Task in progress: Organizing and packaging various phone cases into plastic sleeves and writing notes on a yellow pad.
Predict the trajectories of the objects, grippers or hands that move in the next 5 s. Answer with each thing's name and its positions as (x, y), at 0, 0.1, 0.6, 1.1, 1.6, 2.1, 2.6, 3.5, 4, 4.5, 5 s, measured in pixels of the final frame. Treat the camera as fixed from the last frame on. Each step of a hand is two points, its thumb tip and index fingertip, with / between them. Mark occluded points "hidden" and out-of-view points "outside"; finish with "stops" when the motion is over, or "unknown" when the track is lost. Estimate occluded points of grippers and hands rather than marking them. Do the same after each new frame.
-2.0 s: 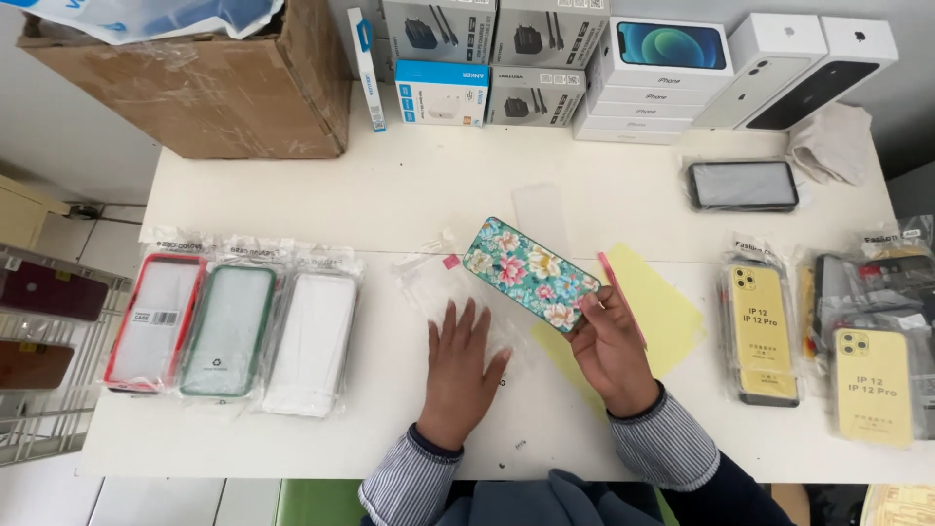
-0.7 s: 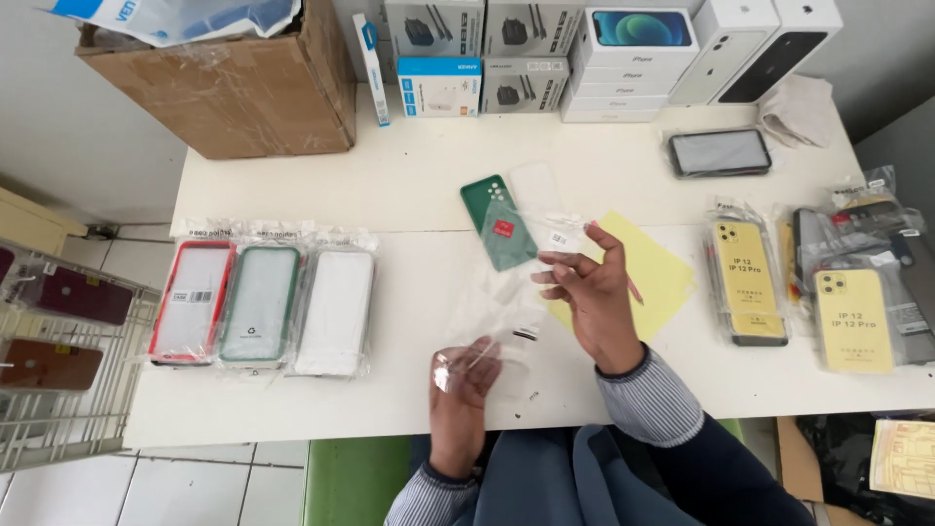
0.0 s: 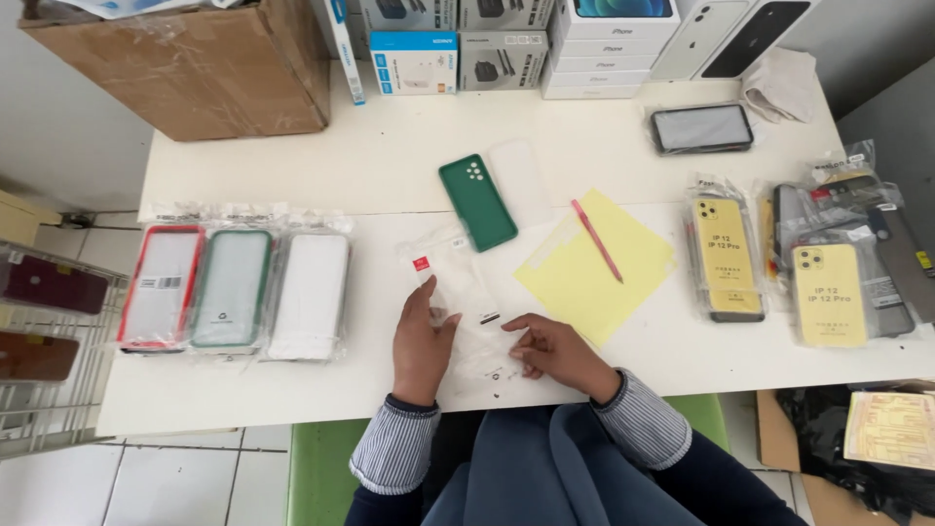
clear plastic sleeve with red tag: (460, 314) (461, 313) (452, 281) stops
pink pen: (596, 241) (596, 241) (592, 231) (615, 219) (607, 218) (599, 213) (617, 207) stops
left hand: (455, 315)/(431, 279) (458, 321)/(434, 283) (556, 324)/(554, 287) (551, 332)/(555, 297) (574, 317)/(583, 275) (575, 320)/(584, 276) (575, 328)/(581, 272) stops
right hand: (515, 355)/(504, 330) (532, 340)/(526, 315) (602, 249)/(618, 256) (566, 227)/(588, 222) (559, 223)/(576, 222) (556, 221)/(571, 219) (573, 206)/(583, 210) (569, 205)/(592, 217) stops

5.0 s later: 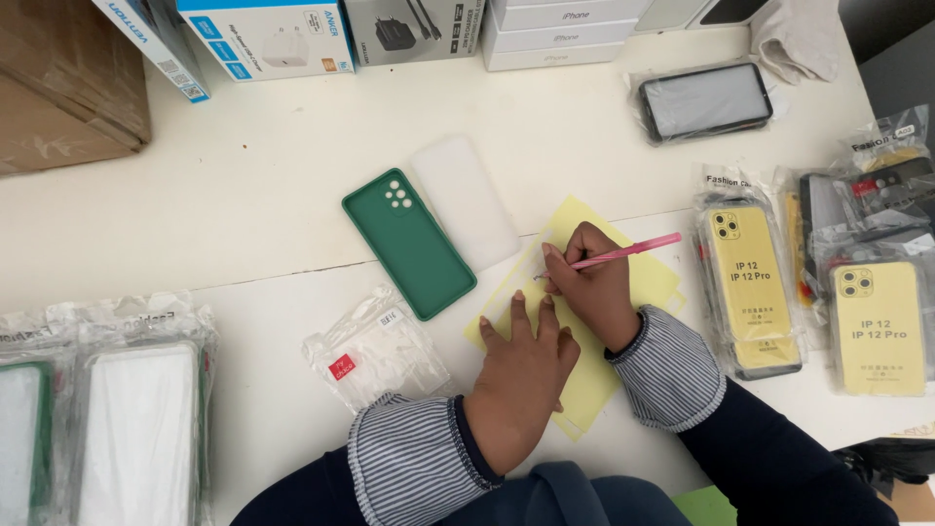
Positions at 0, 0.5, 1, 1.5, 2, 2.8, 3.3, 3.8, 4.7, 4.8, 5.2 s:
green floral phone case: (409, 244) (409, 244) (409, 244) (409, 244) (409, 244) (409, 244) (409, 244) (408, 239) (406, 278) (394, 291) (507, 376)
pink pen: (614, 254) (608, 259) (608, 262) (573, 271) (587, 264) (612, 260) (616, 283) (649, 354) stops
small white sticker label: (539, 276) (539, 276) (539, 276) (539, 276) (539, 276) (539, 276) (539, 276) (547, 275) (552, 282) (549, 302) (551, 404)
left hand: (556, 406)/(559, 332) (556, 405)/(559, 332) (557, 405)/(560, 333) (556, 401)/(563, 333) (559, 404)/(561, 330) (556, 405)/(560, 329) (550, 402)/(561, 335) (463, 321)/(456, 288) (356, 408)/(344, 363) (363, 436)/(346, 406) (503, 519)/(466, 432)
right hand: (545, 247)/(577, 269) (547, 245)/(578, 267) (549, 245)/(580, 268) (546, 241)/(577, 265) (545, 240)/(578, 264) (554, 237)/(583, 260) (590, 277)/(603, 239) (553, 287)/(552, 267) (558, 278)/(576, 291) (560, 303)/(567, 310) (552, 398)/(560, 404)

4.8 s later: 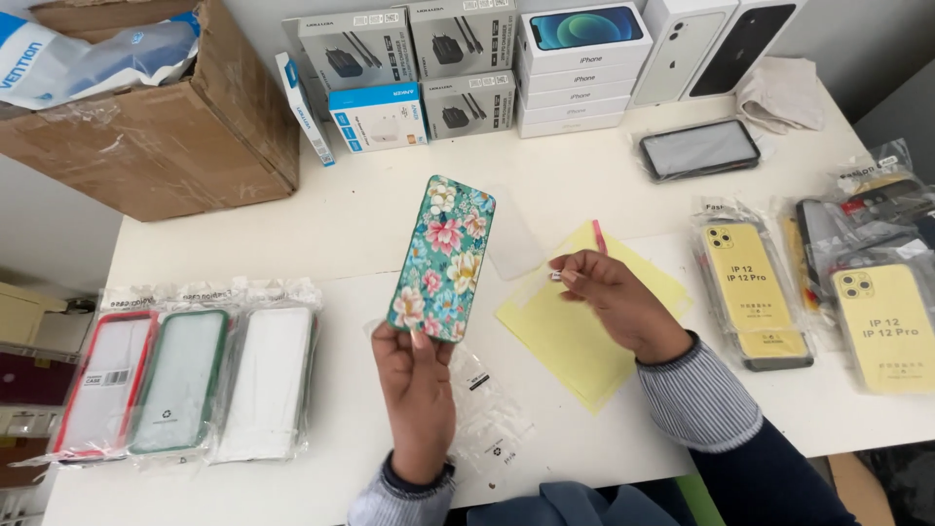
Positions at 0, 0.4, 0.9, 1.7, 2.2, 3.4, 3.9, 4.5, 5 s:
green floral phone case: (443, 259) (521, 318) (512, 333) (509, 331) (516, 335) (437, 370) (440, 381) (514, 417) (483, 391)
white translucent foam insert: (511, 238) (511, 238) (511, 238) (511, 238) (511, 238) (486, 222) (527, 330) (538, 464) (488, 403)
small white sticker label: (555, 275) (543, 316) (503, 333) (501, 327) (500, 331) hidden hidden hidden hidden
left hand: (416, 335)/(407, 322) (509, 402)/(488, 351) (514, 382)/(483, 333) (512, 378)/(484, 332) (515, 380)/(487, 333) (445, 386)/(439, 346) (432, 416)/(435, 367) (486, 458)/(511, 408) (457, 411)/(482, 366)
right hand: (564, 275)/(570, 281) (544, 311)/(550, 317) (519, 327)/(526, 338) (513, 321)/(521, 328) (498, 329)/(543, 294) (525, 246)/(502, 234) (578, 379)/(595, 333) (566, 445)/(613, 449) (517, 493)/(504, 450)

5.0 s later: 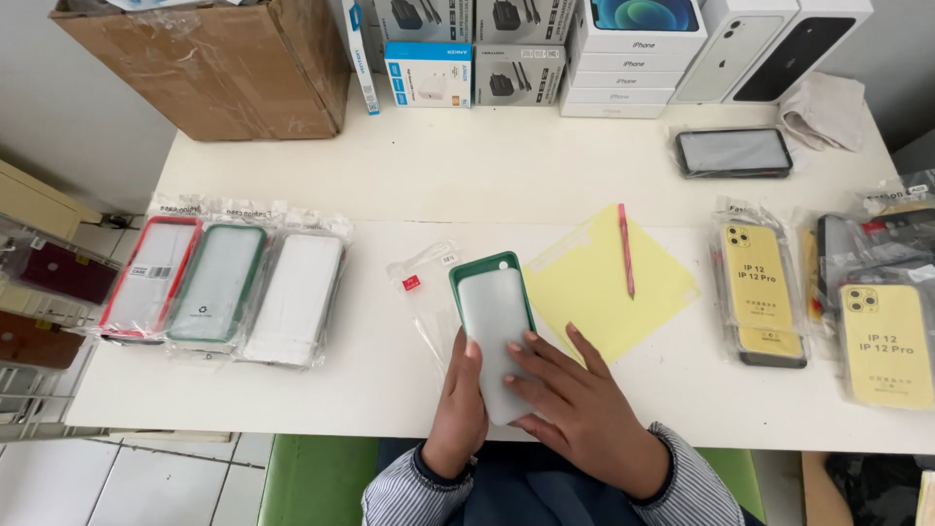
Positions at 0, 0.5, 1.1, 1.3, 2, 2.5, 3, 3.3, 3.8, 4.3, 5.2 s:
green floral phone case: (494, 333) (491, 333) (501, 363) (501, 360) (529, 341) (531, 319) (550, 341) (554, 346) (528, 326) (611, 331) (554, 378)
white translucent foam insert: (497, 343) (490, 334) (500, 363) (500, 359) (527, 340) (531, 316) (549, 338) (553, 343) (528, 323) hidden hidden
small white sticker label: hidden hidden hidden hidden hidden hidden hidden hidden hidden (589, 326) (538, 379)
left hand: (471, 338)/(498, 307) (470, 336)/(490, 313) (472, 332)/(471, 309) (474, 326)/(473, 315) (505, 343)/(506, 315) (519, 361)/(514, 310) (532, 397)/(523, 316) (536, 401)/(531, 321) (522, 377)/(506, 307) (455, 367)/(426, 308) (468, 339)/(441, 306)
right hand: (513, 419)/(507, 380) (512, 408)/(512, 359) (532, 380)/(525, 364) (529, 379)/(522, 364) (544, 357)/(548, 289) (543, 371)/(553, 295) (545, 355)/(548, 294) (550, 345)/(555, 293) (560, 370)/(531, 346) (635, 373)/(672, 359) (592, 409)/(599, 361)

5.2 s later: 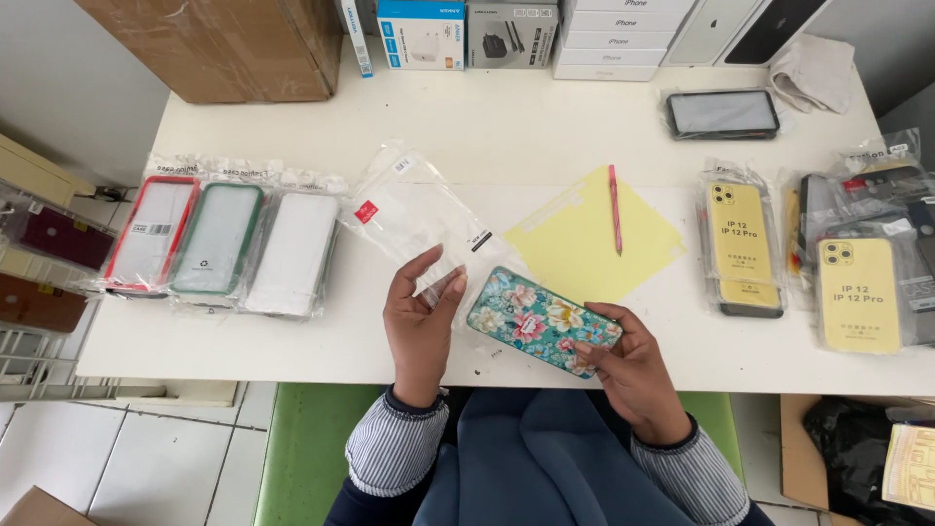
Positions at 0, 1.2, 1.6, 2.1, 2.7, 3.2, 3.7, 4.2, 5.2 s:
green floral phone case: (544, 323) (533, 304) (542, 300) (539, 315) (536, 287) (519, 280) (522, 265) (517, 260) (505, 280)
clear plastic sleeve with red tag: (431, 241) (429, 236) (426, 226) (438, 219) (487, 241) (493, 251) (523, 263) (519, 261) (497, 277)
small white sticker label: (529, 324) (521, 301) (530, 294) (525, 316) (525, 281) (506, 271) (514, 250) (510, 248) (499, 273)
left hand: (461, 280)/(436, 249) (480, 292)/(439, 250) (477, 295)/(437, 252) (477, 301)/(438, 252) (526, 322)/(484, 258) (516, 328)/(477, 253) (532, 353)/(520, 272) (521, 342)/(512, 274) (505, 362)/(498, 310)
right hand: (579, 350)/(587, 307) (568, 332)/(579, 298) (574, 329)/(587, 297) (575, 336)/(580, 297) (568, 322)/(583, 291) (549, 351)/(577, 287) (558, 339)/(575, 295) (560, 337)/(564, 315) (529, 339)/(544, 325)

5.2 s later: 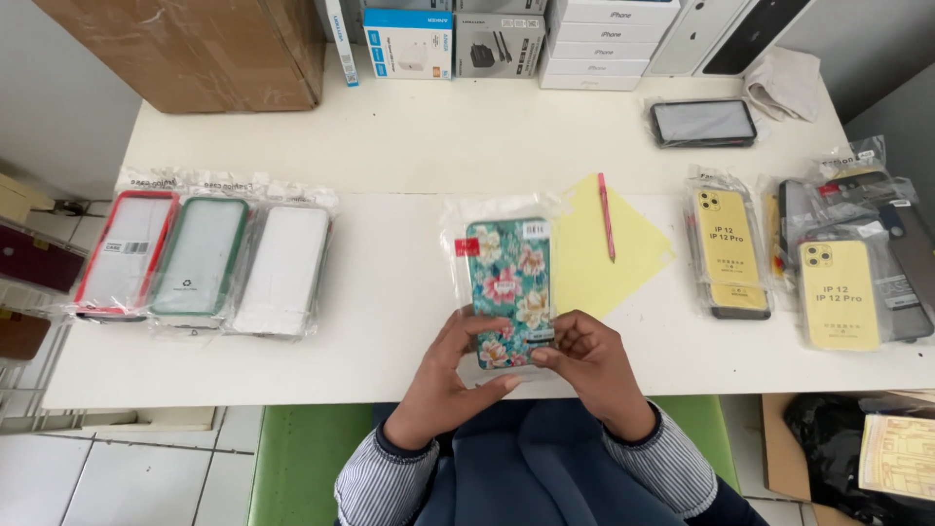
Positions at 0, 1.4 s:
left hand: (516, 378)/(508, 325) (514, 362)/(501, 298)
right hand: (535, 352)/(548, 337) (558, 289)/(547, 264)

